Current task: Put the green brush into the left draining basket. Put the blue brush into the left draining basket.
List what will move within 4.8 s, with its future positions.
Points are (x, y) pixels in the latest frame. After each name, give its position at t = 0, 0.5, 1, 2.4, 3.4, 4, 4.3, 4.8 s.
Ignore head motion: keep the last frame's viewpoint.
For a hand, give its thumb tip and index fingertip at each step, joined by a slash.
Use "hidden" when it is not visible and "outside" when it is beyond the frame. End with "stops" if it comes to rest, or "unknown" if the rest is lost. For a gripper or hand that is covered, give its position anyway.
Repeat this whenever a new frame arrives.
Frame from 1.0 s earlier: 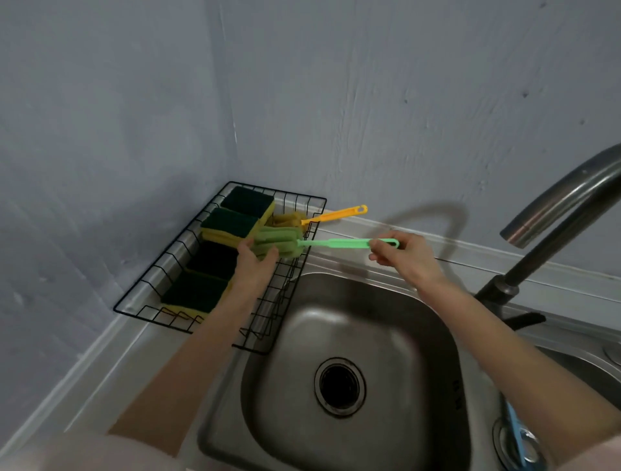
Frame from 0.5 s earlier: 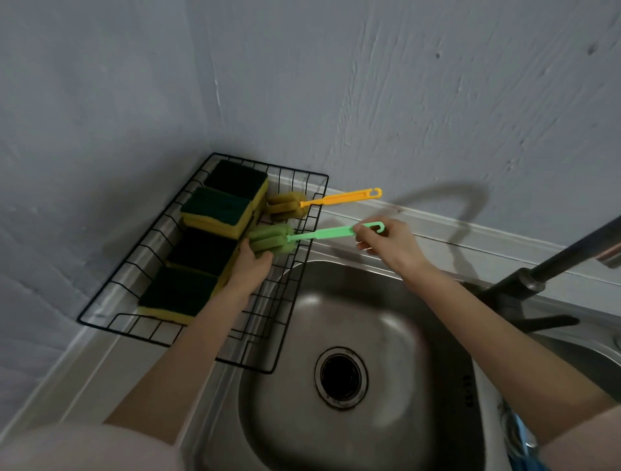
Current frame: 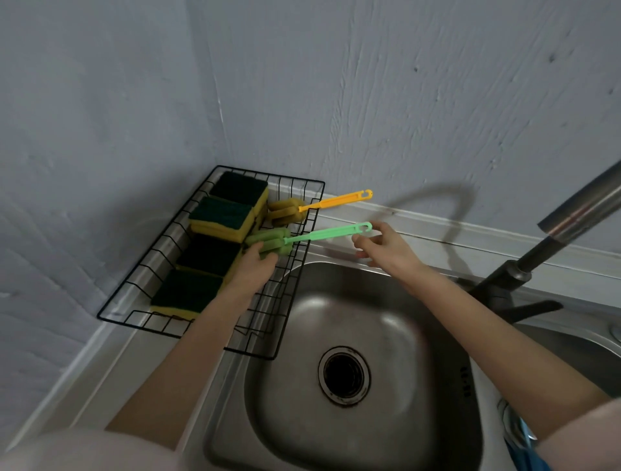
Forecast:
blue sponge brush: (525, 449) (525, 449) (525, 449) (533, 424) (452, 376) (314, 277) (308, 265) (305, 264)
left hand: (275, 253)/(273, 239) (339, 283)/(338, 264) (445, 347)/(438, 326) outside/(532, 439) (426, 400)/(429, 361) (253, 284)/(255, 264) (265, 272)/(262, 255) (272, 273)/(263, 252)
right hand: (349, 234)/(360, 225) (413, 298)/(408, 276) (504, 353)/(490, 337) (532, 411)/(525, 420) (490, 345)/(493, 352) (377, 257)/(380, 261) (349, 252)/(353, 254) (338, 255)/(340, 249)

